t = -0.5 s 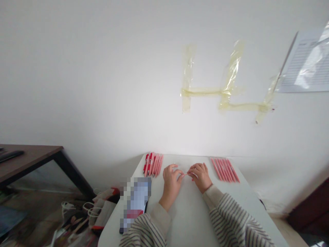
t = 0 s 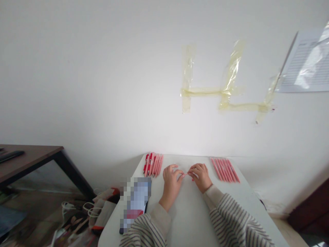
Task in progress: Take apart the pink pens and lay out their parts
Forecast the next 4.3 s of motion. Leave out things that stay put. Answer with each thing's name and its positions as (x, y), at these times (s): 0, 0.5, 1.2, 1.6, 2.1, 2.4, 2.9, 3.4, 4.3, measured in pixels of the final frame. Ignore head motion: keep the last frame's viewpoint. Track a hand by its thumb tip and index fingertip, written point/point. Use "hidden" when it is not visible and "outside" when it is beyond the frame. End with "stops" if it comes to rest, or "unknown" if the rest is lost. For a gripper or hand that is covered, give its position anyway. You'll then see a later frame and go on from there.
pink pen barrel: (193, 179) (193, 179) (193, 176) (190, 176) (189, 171) (188, 173) (187, 173) (187, 173) (194, 164)
right hand: (189, 173)/(187, 173) (189, 173)/(186, 172) (198, 171)/(190, 169) (195, 173)/(191, 172) (194, 170)/(191, 169) (193, 171)/(190, 169) (192, 171)/(189, 170) (192, 172)/(188, 170) (195, 167)/(194, 166)

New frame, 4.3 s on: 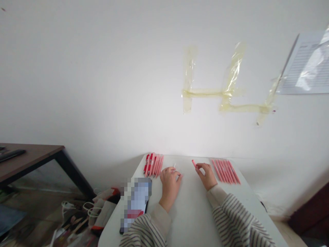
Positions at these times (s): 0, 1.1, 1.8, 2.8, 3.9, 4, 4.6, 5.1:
left hand: (180, 176)/(181, 176) (175, 177)/(175, 174) (174, 177)/(173, 172) (174, 176)/(174, 173) (174, 173)/(173, 174) (174, 174)/(173, 174) (175, 174)/(175, 173) (175, 175)/(176, 173)

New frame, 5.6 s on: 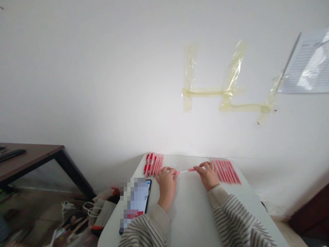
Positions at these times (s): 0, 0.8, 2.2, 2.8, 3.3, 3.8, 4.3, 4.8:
left hand: (176, 175)/(177, 173) (179, 174)/(179, 172) (181, 175)/(183, 174) stops

